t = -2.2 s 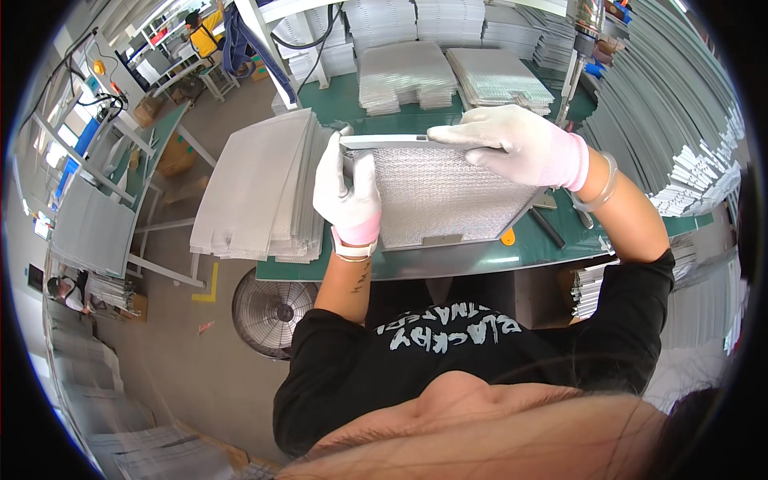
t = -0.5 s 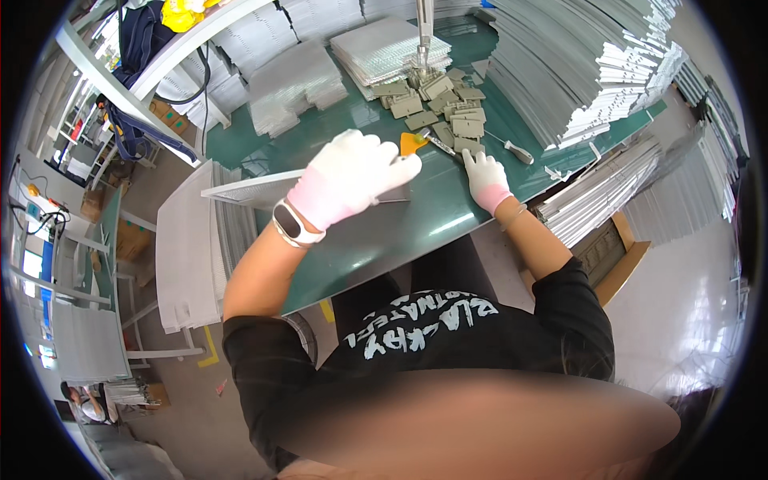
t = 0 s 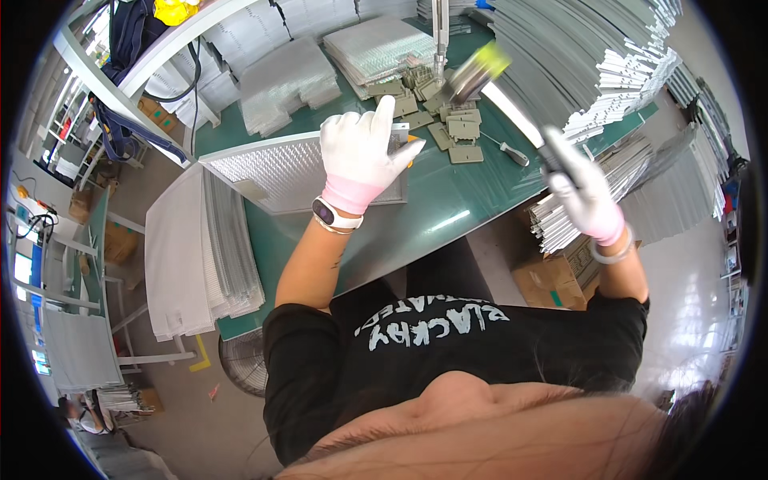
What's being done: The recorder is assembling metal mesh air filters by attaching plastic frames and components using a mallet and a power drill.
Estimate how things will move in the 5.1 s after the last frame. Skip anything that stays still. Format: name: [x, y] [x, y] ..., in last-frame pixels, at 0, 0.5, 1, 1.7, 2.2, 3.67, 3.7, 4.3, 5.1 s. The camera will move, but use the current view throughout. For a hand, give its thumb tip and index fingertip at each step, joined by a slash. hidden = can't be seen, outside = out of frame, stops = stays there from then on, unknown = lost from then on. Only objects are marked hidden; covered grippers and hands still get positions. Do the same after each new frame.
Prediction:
framed metal mesh filter: [306, 170] [304, 169] [303, 170] [305, 172] [302, 167] [305, 165] [305, 164] [303, 160] [322, 205]
yellow-tipped mallet with black grip: [522, 122] [557, 103] [467, 134] [447, 185] stops
orange power drill with screw feeder: [440, 18] [440, 18] [440, 18] [431, 9] [416, 27] [369, 7] [367, 6] [380, 54] [433, 7]
left hand: [415, 144]/[390, 95] [414, 142]/[387, 92] [415, 141]/[391, 93] [419, 132]/[401, 139] [421, 126]/[399, 127] [417, 130]/[412, 121] [417, 130]/[412, 123] [423, 129]/[409, 125] [389, 257]/[370, 257]
right hand: [553, 174]/[546, 129] [537, 170]/[542, 132] [520, 169]/[502, 127] outside outside outside outside [395, 0]/outside outside

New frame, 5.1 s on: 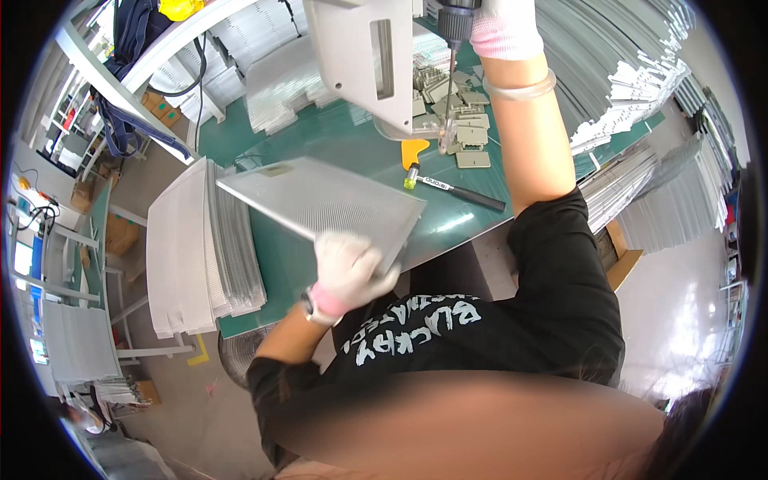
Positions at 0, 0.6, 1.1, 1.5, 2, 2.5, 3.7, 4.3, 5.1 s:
framed metal mesh filter: [326, 210] [378, 249] [385, 261] [346, 254] [398, 286] [411, 290] [387, 292] [605, 60] hidden
orange power drill with screw feeder: [450, 14] [422, 41] [436, 53] [400, 65] [402, 136] [392, 136] [476, 22] outside outside
left hand: [392, 263]/[374, 263] [340, 194]/[315, 171] [350, 227]/[338, 223] [319, 218]/[312, 218] [380, 280]/[367, 270] [393, 285]/[388, 266] [370, 271]/[344, 271] [190, 298]/[157, 292] [183, 319]/[164, 317]
right hand: outside outside outside outside [364, 79]/[360, 96] [357, 172]/[356, 178] outside [709, 164]/[729, 140] [655, 81]/[655, 66]

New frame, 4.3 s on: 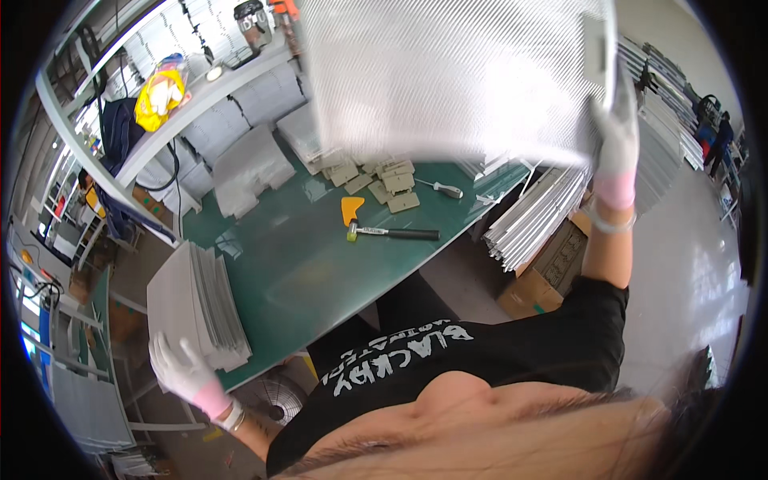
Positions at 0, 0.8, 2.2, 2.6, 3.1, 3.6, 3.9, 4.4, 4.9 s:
notched metal mesh sheet: [174, 300] [174, 300] [292, 262] [286, 253] [286, 253] [286, 253] hidden hidden hidden
notched metal mesh sheet: [250, 166] [250, 166] [250, 166] [257, 160] [229, 149] [265, 232] [265, 244] [259, 241] [245, 220]
left hand: [183, 341]/[158, 336] [183, 369]/[167, 371] [285, 242]/[272, 241] [247, 191]/[225, 195] [188, 189]/[189, 183] [281, 299]/[260, 289] [288, 306]/[263, 296] [291, 307]/[265, 295] [291, 307]/[277, 287]
right hand: [596, 100]/[614, 62] [522, 61]/[522, 47] [348, 269]/[332, 260] [361, 254]/[344, 248] [354, 256]/[339, 250] [355, 250]/[351, 207] [353, 259]/[348, 223] [352, 263]/[346, 240] [340, 234]/[339, 224]

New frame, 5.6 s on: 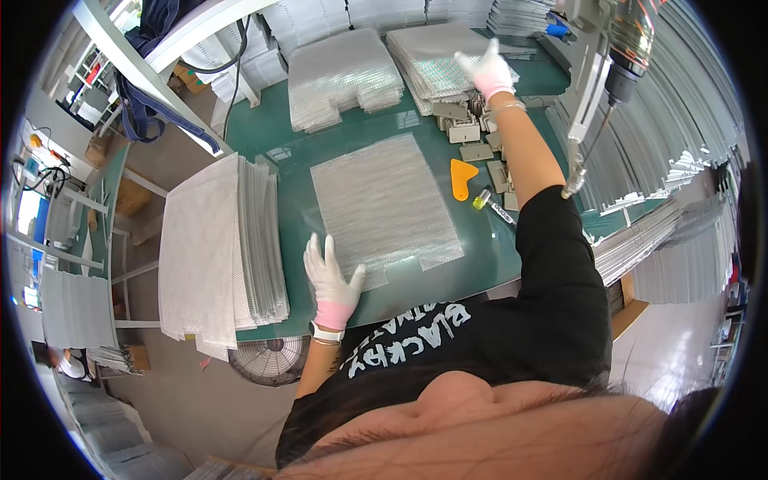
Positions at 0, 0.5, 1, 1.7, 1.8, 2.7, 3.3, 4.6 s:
shiny notched metal mesh sheet: [446, 55] [340, 146] [384, 200] [385, 206] [388, 208] [396, 239] [397, 248] [413, 256]
gray-green plastic latch plate: hidden hidden hidden hidden hidden [434, 325] [425, 317] [461, 316]
left hand: [361, 266]/[329, 236] [373, 241]/[364, 213] [365, 259]/[334, 232] [363, 258]/[335, 227] [360, 256]/[341, 219] [390, 313]/[401, 315] [402, 327]/[409, 322] [454, 301]/[457, 266]
right hand: [456, 56]/[495, 45] [400, 277]/[407, 220] [453, 233]/[460, 191] [448, 234]/[448, 212] [461, 223]/[459, 203] [432, 330]/[432, 316] [424, 317]/[421, 314] [471, 305]/[457, 306]

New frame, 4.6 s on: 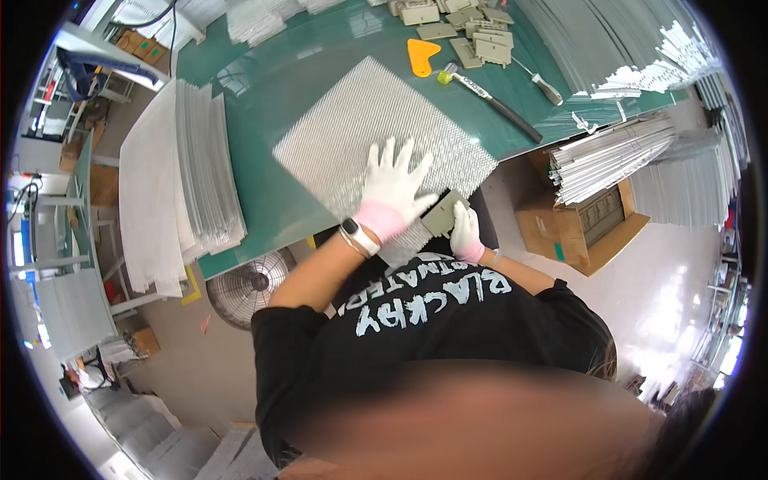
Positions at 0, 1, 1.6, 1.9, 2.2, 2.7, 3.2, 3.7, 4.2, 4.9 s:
shiny notched metal mesh sheet: [378, 150] [359, 105] [357, 111] [357, 111] [357, 111] [354, 125] [319, 89] [318, 90] [311, 89] [329, 90]
gray-green plastic latch plate: [444, 214] [389, 162] [378, 165] [378, 165] [378, 165] [360, 192] [329, 140] [330, 138] [324, 136] [345, 135]
bendable aluminum frame strip: hidden [604, 155] [521, 192] [427, 192] [423, 281] [432, 272] [450, 265] [456, 262] [455, 262] [436, 269]
left hand: [433, 195]/[430, 154] [393, 166]/[397, 136] [465, 205]/[469, 196] [232, 214]/[264, 199] [282, 234]/[307, 235] [389, 215]/[401, 202] [382, 105]/[390, 102] [387, 103]/[390, 99] [381, 100]/[385, 96] [263, 180]/[261, 164]
right hand: [455, 200]/[439, 203] [545, 181]/[542, 178] [417, 242]/[415, 235] [568, 174]/[553, 168] [659, 141]/[647, 139] [424, 135]/[417, 129] [434, 165]/[423, 140] [432, 169]/[428, 138] [428, 170]/[423, 142] [411, 104]/[404, 99]

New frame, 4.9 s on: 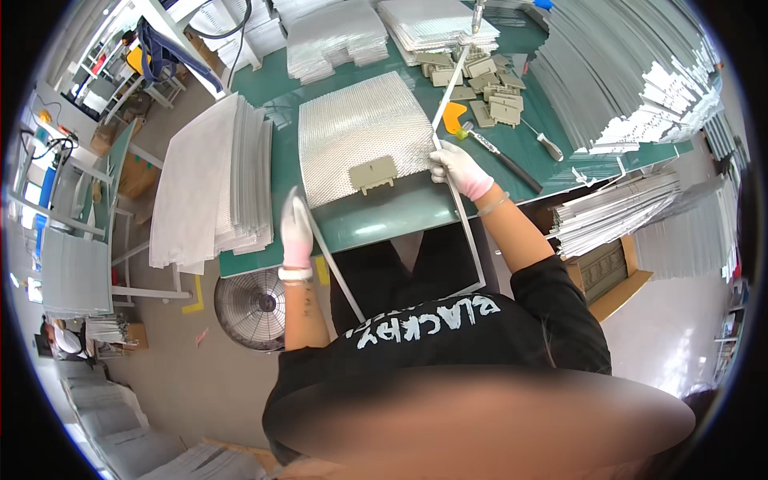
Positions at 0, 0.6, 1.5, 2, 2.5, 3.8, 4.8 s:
shiny notched metal mesh sheet: [365, 134] [375, 97] [352, 30] [367, 88] [371, 129] [387, 164] [372, 129]
gray-green plastic latch plate: [373, 173] [398, 182] [373, 127] [379, 159] [379, 167] hidden [382, 162]
bendable aluminum frame strip: [438, 300] [426, 294] [389, 191] [384, 180] [381, 175] [390, 144] [385, 165]
left hand: [298, 198]/[297, 186] [317, 211]/[292, 176] [306, 146]/[301, 139] [275, 133]/[266, 114] [266, 152]/[263, 132] [285, 203]/[296, 191] [264, 137]/[258, 137]
right hand: [431, 154]/[425, 150] [474, 169]/[461, 142] [449, 111]/[446, 97] [464, 84]/[461, 66] [473, 88]/[463, 74] [491, 118]/[483, 112] [457, 69]/[456, 55]

